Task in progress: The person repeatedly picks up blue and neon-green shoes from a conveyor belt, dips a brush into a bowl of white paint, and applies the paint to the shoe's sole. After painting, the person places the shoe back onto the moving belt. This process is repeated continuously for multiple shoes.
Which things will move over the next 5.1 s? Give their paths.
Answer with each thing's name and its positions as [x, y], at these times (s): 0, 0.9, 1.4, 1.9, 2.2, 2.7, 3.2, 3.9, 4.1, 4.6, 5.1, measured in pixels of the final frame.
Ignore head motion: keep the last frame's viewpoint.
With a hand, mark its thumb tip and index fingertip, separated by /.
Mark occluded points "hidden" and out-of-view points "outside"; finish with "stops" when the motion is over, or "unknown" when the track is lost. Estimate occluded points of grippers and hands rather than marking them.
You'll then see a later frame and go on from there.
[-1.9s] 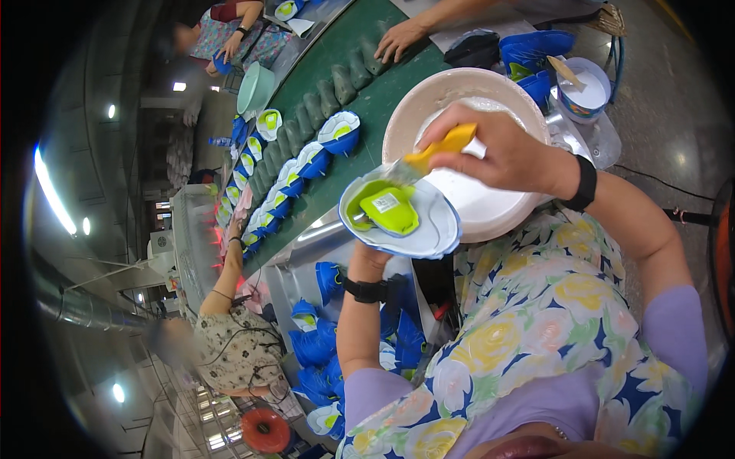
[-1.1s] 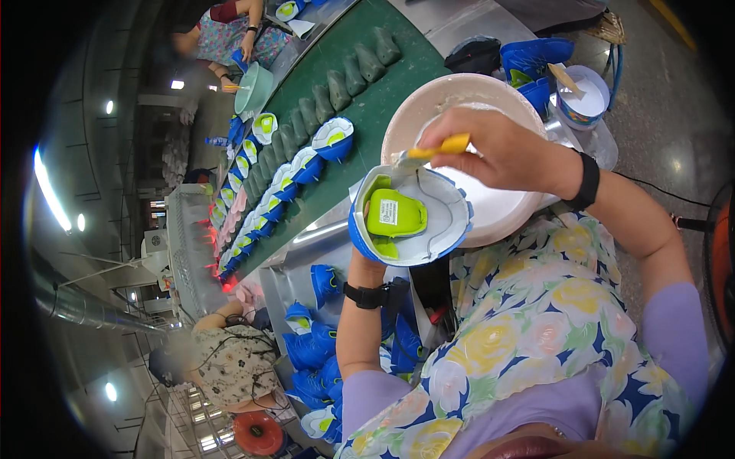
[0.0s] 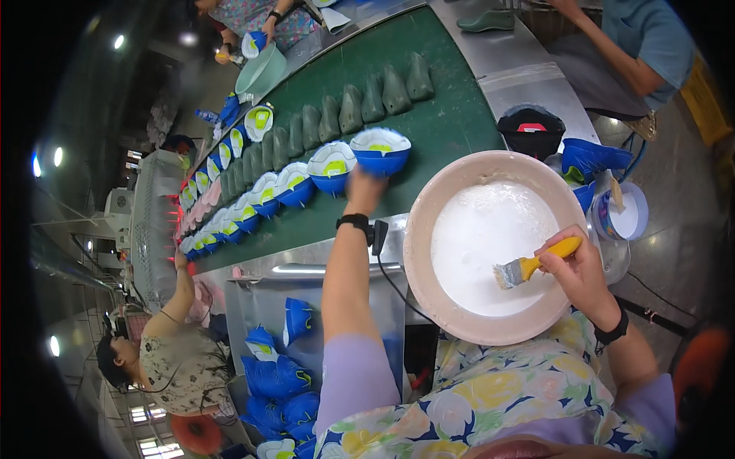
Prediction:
yellow-handled brush: [535, 263] [473, 290] [472, 298] [529, 263] [532, 243] [526, 254] [540, 275] [555, 268] [519, 280] [534, 245] [556, 258]
blue and neon-green shoe: [380, 151] [358, 166] stops
blue and neon-green shoe: hidden [372, 376] [360, 329] [352, 337] [369, 312] [423, 271] [421, 283] [460, 313] [464, 307] [442, 286] [371, 189]
left hand: [373, 174]/[364, 157] [364, 371]/[368, 338] [360, 338]/[374, 315] [335, 336]/[351, 316] [325, 289]/[332, 265] [356, 269]/[361, 237] [364, 265]/[381, 243] [398, 276]/[424, 245] [401, 269]/[418, 234] [387, 263]/[402, 230] [360, 198]/[360, 187]
right hand: [544, 257]/[549, 246] [474, 295]/[478, 277] [474, 310]/[474, 294] [523, 271]/[528, 250] [537, 244]/[543, 217] [527, 246]/[541, 225] [545, 282]/[552, 250] [548, 284]/[553, 261] [523, 300]/[528, 282] [524, 252]/[546, 227] [562, 253]/[571, 241]

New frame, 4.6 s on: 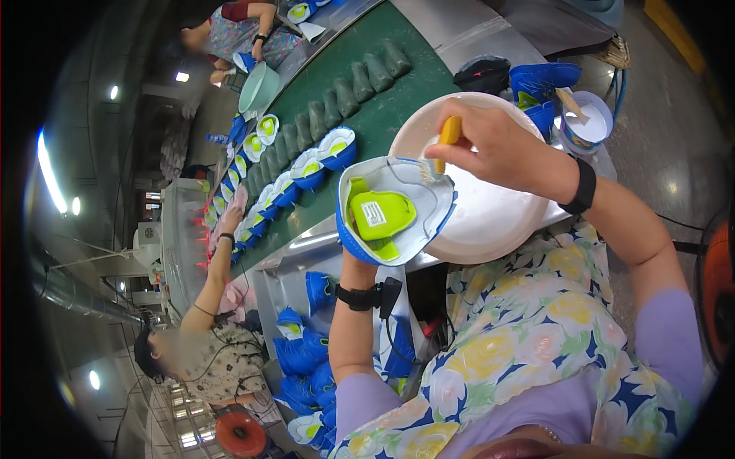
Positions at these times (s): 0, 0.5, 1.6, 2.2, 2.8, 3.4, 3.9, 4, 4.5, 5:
yellow-handled brush: [442, 149] [500, 172] [470, 192] [448, 200] [424, 159] [442, 160] [440, 162] [432, 177] [462, 177] [450, 164]
blue and neon-green shoe: [394, 210] [349, 160] [327, 148] stops
blue and neon-green shoe: [319, 290] [319, 290] [317, 288] [350, 286] [354, 245] [373, 195] [392, 211] [404, 232] [413, 232] [402, 225]
left hand: [356, 205]/[370, 182] [346, 172]/[346, 164] [324, 286]/[320, 288] [342, 301]/[334, 280] [315, 243]/[329, 227] [338, 215]/[337, 194] [359, 209]/[371, 196] [373, 215]/[398, 206] [370, 220]/[391, 203] [354, 213]/[370, 191]
right hand: [433, 156]/[451, 133] [503, 166]/[512, 155] [471, 190]/[474, 175] [444, 204]/[446, 188] [426, 158]/[426, 140] [432, 151]/[454, 141] [442, 162]/[447, 147] [437, 191]/[436, 167] [457, 177]/[462, 160] [456, 181]/[459, 158]

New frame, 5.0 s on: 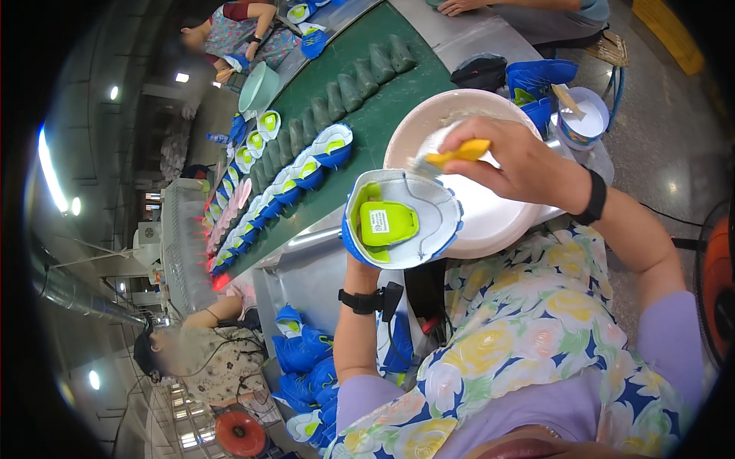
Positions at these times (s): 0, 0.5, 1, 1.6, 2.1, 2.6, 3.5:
yellow-handled brush: [448, 156] [494, 157] [517, 180] [515, 168] [503, 181] [507, 174] [446, 218]
blue and neon-green shoe: [402, 218] [353, 158] [341, 142] stops
blue and neon-green shoe: [307, 349] [307, 349] [307, 349] [316, 333] [316, 321] [352, 253] [320, 255]
left hand: [355, 208]/[371, 187] [350, 173]/[348, 166] [361, 178]/[345, 170] [325, 345]/[326, 347] [338, 318]/[312, 321] [347, 278]/[349, 264] [292, 266]/[298, 250]
right hand: [454, 173]/[457, 151] [498, 145]/[505, 138] [527, 176]/[529, 164] [528, 155]/[527, 149] [508, 173]/[510, 167] [511, 167]/[515, 159] [450, 229]/[447, 216]

